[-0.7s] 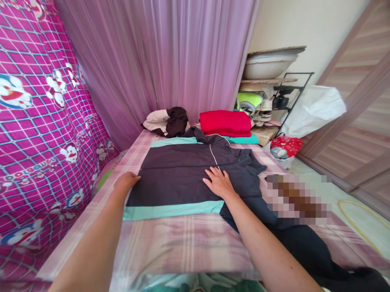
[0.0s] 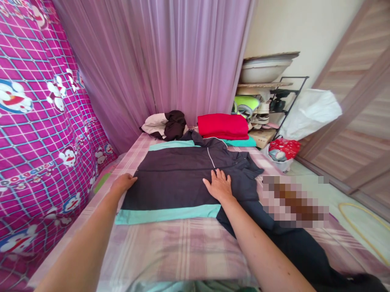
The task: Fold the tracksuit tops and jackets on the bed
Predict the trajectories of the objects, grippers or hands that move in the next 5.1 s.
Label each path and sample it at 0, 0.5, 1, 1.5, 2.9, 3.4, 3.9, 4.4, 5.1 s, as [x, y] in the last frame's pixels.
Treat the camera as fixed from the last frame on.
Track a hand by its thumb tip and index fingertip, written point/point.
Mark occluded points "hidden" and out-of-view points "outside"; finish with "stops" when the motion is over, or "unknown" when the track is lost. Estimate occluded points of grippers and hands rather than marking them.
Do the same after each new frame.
right hand: [204, 179]/[211, 171] [204, 179]/[213, 171] [204, 180]/[212, 172] [204, 176]/[210, 169] [207, 175]/[207, 167] [225, 176]/[228, 168] [229, 177]/[233, 171] [227, 176]/[229, 169] [195, 199]/[195, 185]

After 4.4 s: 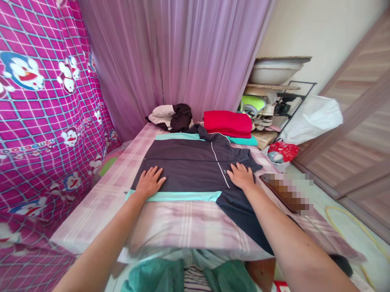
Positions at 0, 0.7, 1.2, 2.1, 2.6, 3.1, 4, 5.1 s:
right hand: [227, 169]/[230, 163] [197, 185]/[197, 174] [201, 181]/[201, 174] stops

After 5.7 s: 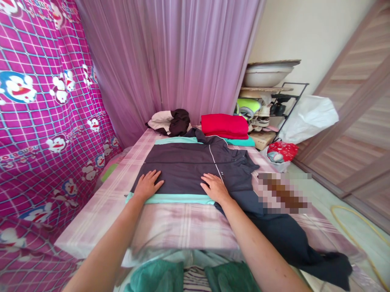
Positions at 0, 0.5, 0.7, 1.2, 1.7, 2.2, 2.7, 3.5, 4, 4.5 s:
right hand: [202, 183]/[199, 178] [202, 184]/[200, 178] [202, 184]/[200, 178] [202, 184]/[199, 178] [202, 184]/[199, 178] [202, 184]/[200, 178] [217, 168]/[218, 161] [224, 173]/[225, 170] stops

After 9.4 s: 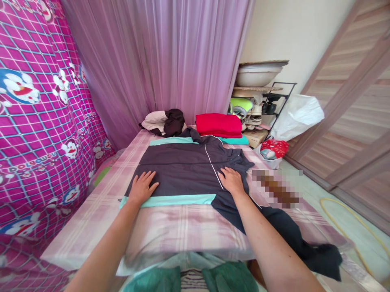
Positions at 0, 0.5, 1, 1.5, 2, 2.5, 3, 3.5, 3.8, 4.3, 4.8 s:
dark tracksuit jacket with mint side panels: [189, 169] [189, 169] [189, 169] [189, 169] [189, 169] [189, 169] [189, 169] [188, 167] [188, 168] [189, 168] [192, 161]
left hand: [156, 182]/[155, 172] [157, 183]/[156, 174] [157, 183]/[158, 176] [156, 183]/[158, 175] [156, 183]/[158, 176] [156, 183]/[160, 176] [149, 185]/[148, 185] [140, 197]/[139, 195] [139, 199]/[138, 196] [139, 204]/[138, 199] [143, 177]/[139, 181]
right hand: [220, 173]/[220, 169] [220, 174]/[220, 169] [220, 174]/[220, 170] [220, 174]/[222, 169] [225, 173]/[226, 168] [227, 174]/[230, 168] [247, 180]/[237, 179] [243, 182]/[247, 186] [242, 187]/[251, 193] [245, 193]/[248, 193] [229, 160]/[229, 162]

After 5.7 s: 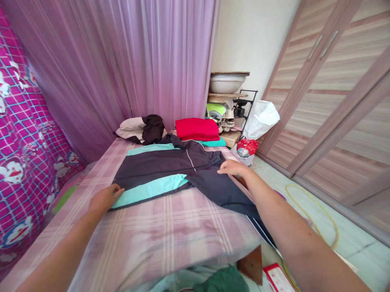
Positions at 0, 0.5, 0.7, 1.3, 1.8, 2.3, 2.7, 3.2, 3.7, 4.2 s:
left hand: [123, 189]/[119, 194] [123, 189]/[119, 194] [123, 189]/[119, 194] [122, 189]/[119, 194] [122, 189]/[119, 194] [123, 189]/[121, 193] [121, 195]/[117, 196] [121, 188]/[116, 184] [119, 188]/[116, 182] [149, 193]/[147, 183]
right hand: [215, 171]/[221, 174] [216, 165]/[220, 169] [222, 178]/[230, 177] [219, 163]/[217, 164] [228, 170]/[229, 173] unknown

